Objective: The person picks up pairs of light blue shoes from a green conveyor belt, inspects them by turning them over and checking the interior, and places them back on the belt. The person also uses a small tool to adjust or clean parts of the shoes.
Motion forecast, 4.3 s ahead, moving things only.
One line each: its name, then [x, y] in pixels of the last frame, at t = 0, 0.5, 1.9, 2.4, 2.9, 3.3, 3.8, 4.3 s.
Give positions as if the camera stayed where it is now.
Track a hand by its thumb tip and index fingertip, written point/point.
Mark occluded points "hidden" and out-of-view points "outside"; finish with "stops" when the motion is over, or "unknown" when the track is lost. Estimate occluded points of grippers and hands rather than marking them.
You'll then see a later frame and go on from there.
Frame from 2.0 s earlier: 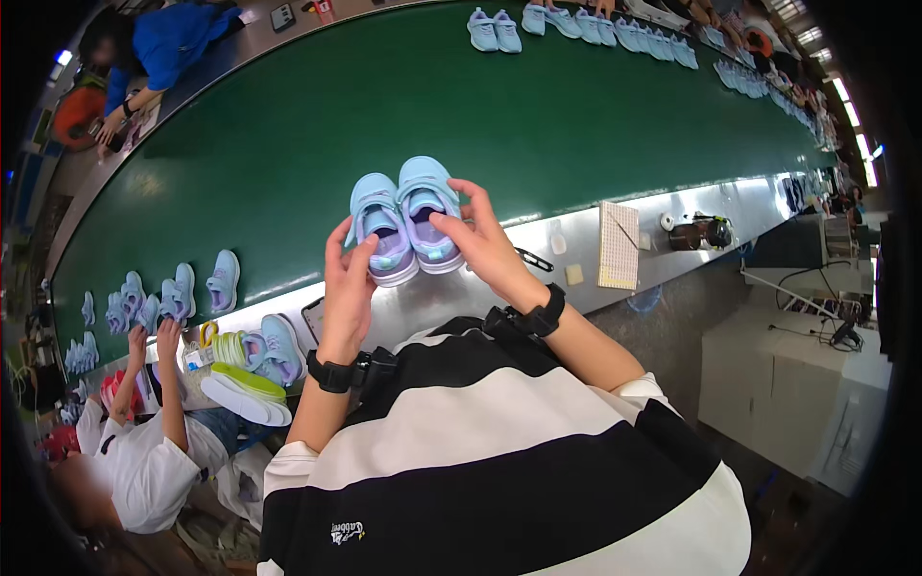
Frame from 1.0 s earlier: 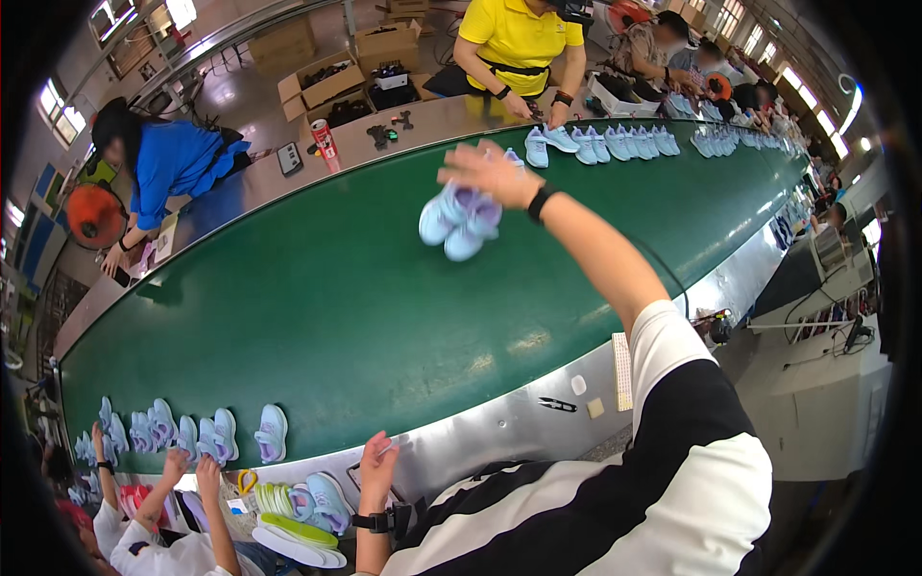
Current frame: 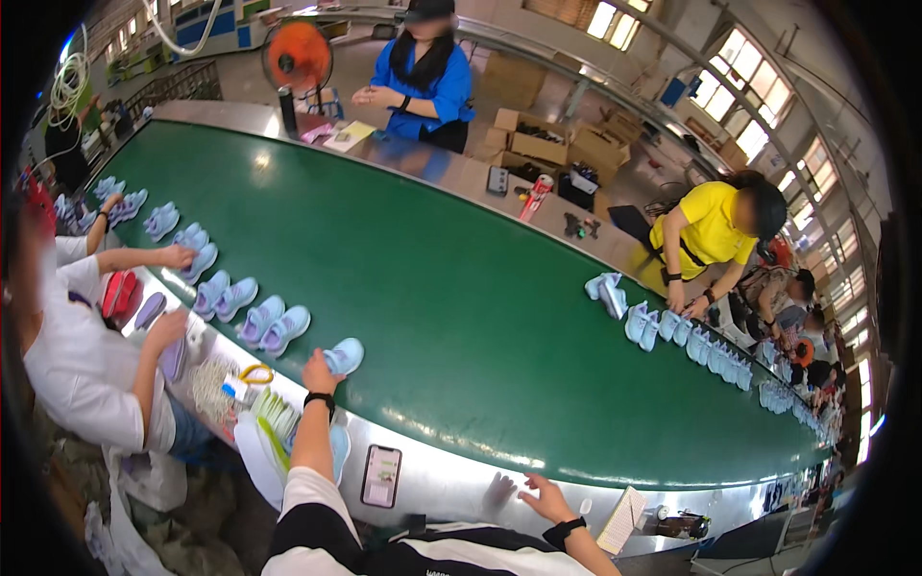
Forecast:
light blue sneaker: [285, 330] [337, 346] [488, 442] [509, 443] [504, 444] [484, 442] [484, 433] [470, 460]
light blue sneaker: [340, 359] [367, 351] [518, 453] [548, 449] [546, 456] [526, 450] [525, 443] [505, 447]
left hand: [342, 379]/[321, 354] [374, 368]/[343, 347] [471, 457]/[463, 437] [509, 479]/[507, 441] [525, 489]/[516, 455] [518, 474]/[505, 453] [532, 503]/[506, 456] [487, 500]/[480, 476]
right hand: [519, 495]/[527, 476] [498, 515]/[499, 499] [529, 479]/[525, 471] [576, 482]/[585, 453] [577, 503]/[595, 469] [576, 485]/[577, 464] [561, 493]/[572, 455] [518, 481]/[547, 454]

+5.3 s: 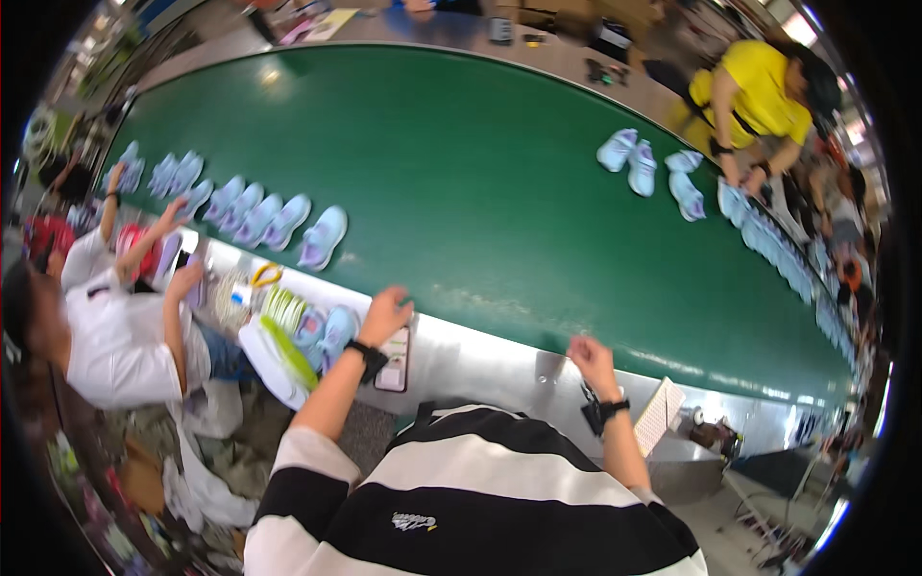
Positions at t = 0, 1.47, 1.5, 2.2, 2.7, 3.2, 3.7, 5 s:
light blue sneaker: [287, 222] [482, 343] [483, 342] [536, 313] [517, 329] [493, 356] [621, 195] [660, 168]
light blue sneaker: [323, 238] [526, 359] [527, 357] [580, 318] [549, 331] [519, 331] [597, 171] [642, 155]
light blue sneaker: hidden [293, 234] [293, 234] [293, 234] [293, 234] [293, 234] [293, 234] [315, 233]
left hand: [411, 306]/[402, 291] [456, 351]/[455, 326] [455, 352]/[456, 327] [503, 351]/[512, 315] [513, 339]/[502, 308] [481, 392]/[479, 364] [448, 359]/[442, 342] [312, 262]/[305, 242]
right hand: [568, 351]/[572, 341] [526, 374]/[537, 353] [529, 372]/[538, 352] [580, 366]/[612, 326] [559, 360]/[587, 329] [519, 367]/[544, 337] [654, 165]/[637, 142] [529, 390]/[542, 367]

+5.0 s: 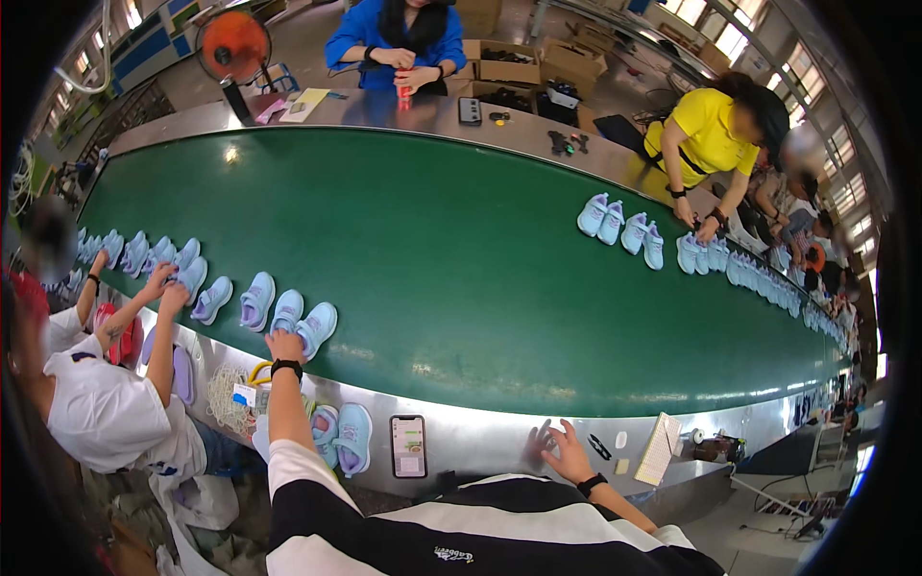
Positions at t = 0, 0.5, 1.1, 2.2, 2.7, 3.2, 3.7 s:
light blue sneaker: [285, 317] [497, 417] [518, 414] [538, 402] [510, 441] [635, 266] [635, 266]
light blue sneaker: [314, 330] [527, 424] [558, 418] [578, 405] [524, 411] [620, 241] [620, 241]
left hand: [310, 358]/[300, 338] [501, 452]/[498, 438] [497, 433]/[495, 407] [538, 415]/[517, 393] [487, 458]/[477, 441] [441, 441]/[439, 434] [432, 406]/[430, 401]
right hand: [543, 454]/[551, 431] [527, 444]/[540, 413] [558, 435]/[552, 415] [585, 417]/[591, 390] [528, 439]/[535, 403] [668, 232]/[680, 203] [538, 462]/[539, 438]

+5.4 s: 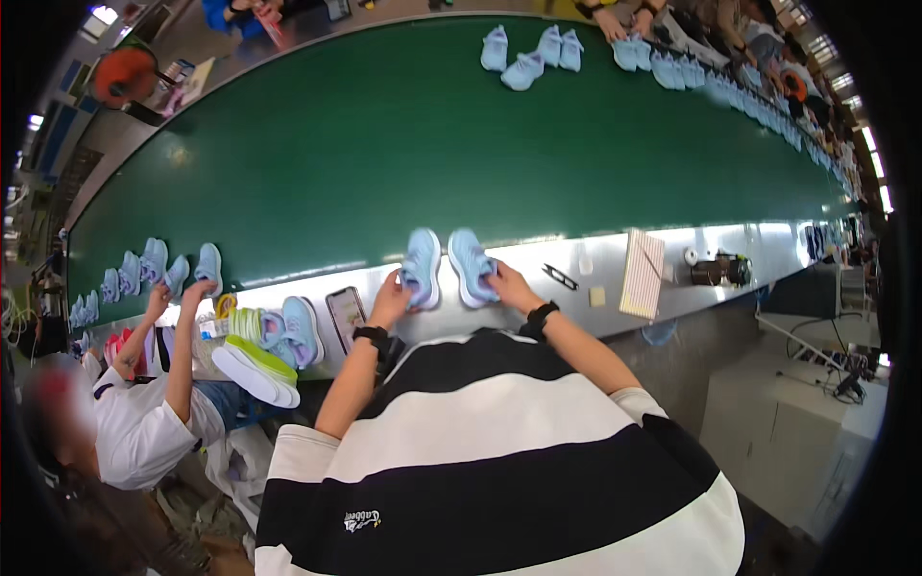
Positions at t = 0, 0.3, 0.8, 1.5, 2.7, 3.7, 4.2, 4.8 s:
light blue sneaker: [421, 268] [420, 231] [417, 215] [427, 243] [529, 63] stops
light blue sneaker: [471, 266] [473, 229] [478, 204] [473, 239] [514, 68] stops
left hand: [412, 289]/[405, 271] [410, 262]/[407, 236] [414, 265]/[392, 228] [424, 258]/[405, 243] [402, 314]/[394, 305] [424, 368]/[429, 358] [419, 393]/[429, 376] [418, 389]/[423, 377]
right hand: [486, 278]/[483, 261] [489, 248]/[479, 224] [494, 249]/[504, 201] [484, 249]/[497, 220] [534, 43]/[527, 20] [509, 337]/[504, 331] [530, 366]/[514, 358] [519, 357]/[520, 349]

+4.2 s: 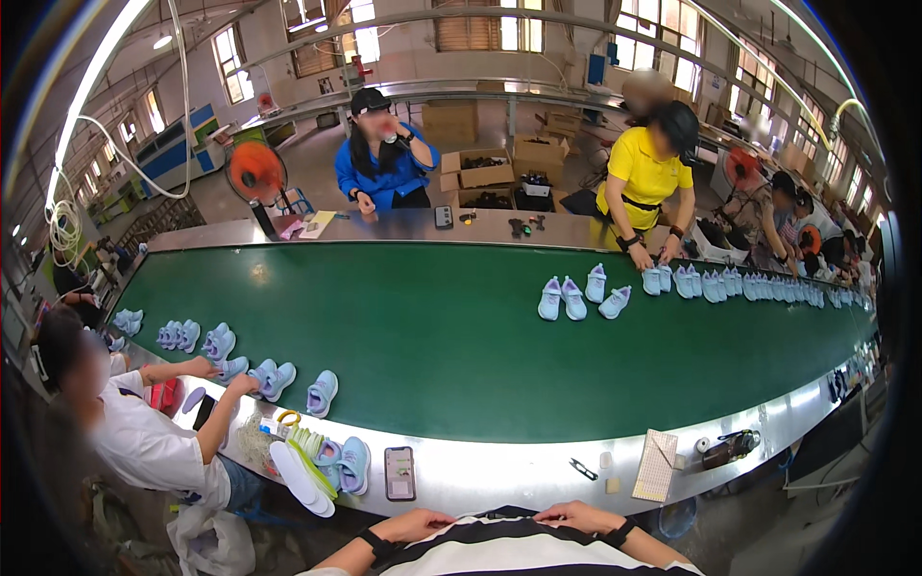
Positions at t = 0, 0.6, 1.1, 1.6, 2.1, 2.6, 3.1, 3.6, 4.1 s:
light blue sneaker: [281, 380] [281, 380] [281, 380] [281, 380] [281, 380] [281, 380] [281, 380] [310, 384] [376, 394]
light blue sneaker: [321, 393] [321, 393] [321, 393] [321, 393] [321, 393] [321, 393] [353, 391] [335, 388] [399, 390]
left hand: [448, 533]/[458, 525] [447, 531]/[452, 525] [446, 531]/[453, 527] [442, 533]/[450, 528] [448, 534]/[455, 524] [454, 518]/[456, 516] [371, 433]/[364, 423] [332, 423]/[322, 413] [390, 421]/[379, 414]
right hand: [546, 526]/[534, 520] [538, 520]/[540, 515] [556, 528]/[550, 520] [572, 538]/[572, 531] [552, 535]/[538, 519] [522, 502]/[522, 505] [535, 478]/[537, 471] [518, 478]/[520, 472] [509, 477]/[508, 471]

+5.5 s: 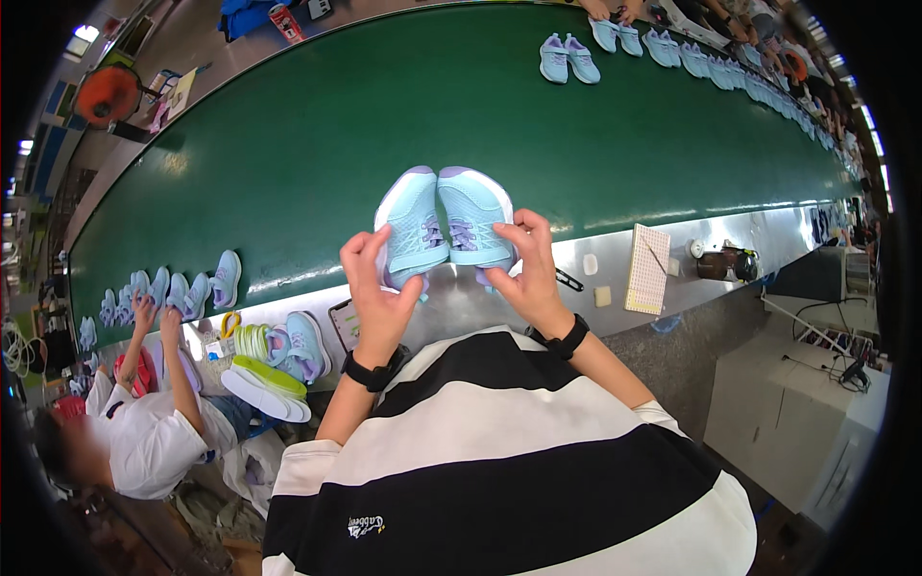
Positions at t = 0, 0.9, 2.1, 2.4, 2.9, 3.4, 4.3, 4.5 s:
light blue sneaker: [411, 228] [430, 260] [456, 276] [419, 272] hidden hidden [412, 346] [412, 346]
light blue sneaker: [474, 219] [487, 239] [508, 239] [514, 245] [444, 294] [462, 378] [459, 406] [465, 410]
small white eraser: [589, 264] [589, 264] [589, 264] [589, 264] [589, 264] [594, 253] [479, 386] [473, 370]
left hand: [410, 278]/[388, 230] [444, 300]/[379, 242] [419, 271]/[423, 260] [395, 269]/[398, 257] [455, 264]/[440, 231] [491, 370]/[473, 312] [479, 392]/[460, 354] [484, 397]/[463, 355]
right hand: [493, 268]/[499, 225] [487, 298]/[519, 226] [488, 303]/[539, 229] [503, 288]/[534, 231] [489, 347]/[480, 284] [582, 255]/[594, 250] [477, 378]/[490, 378] [477, 377]/[493, 383]

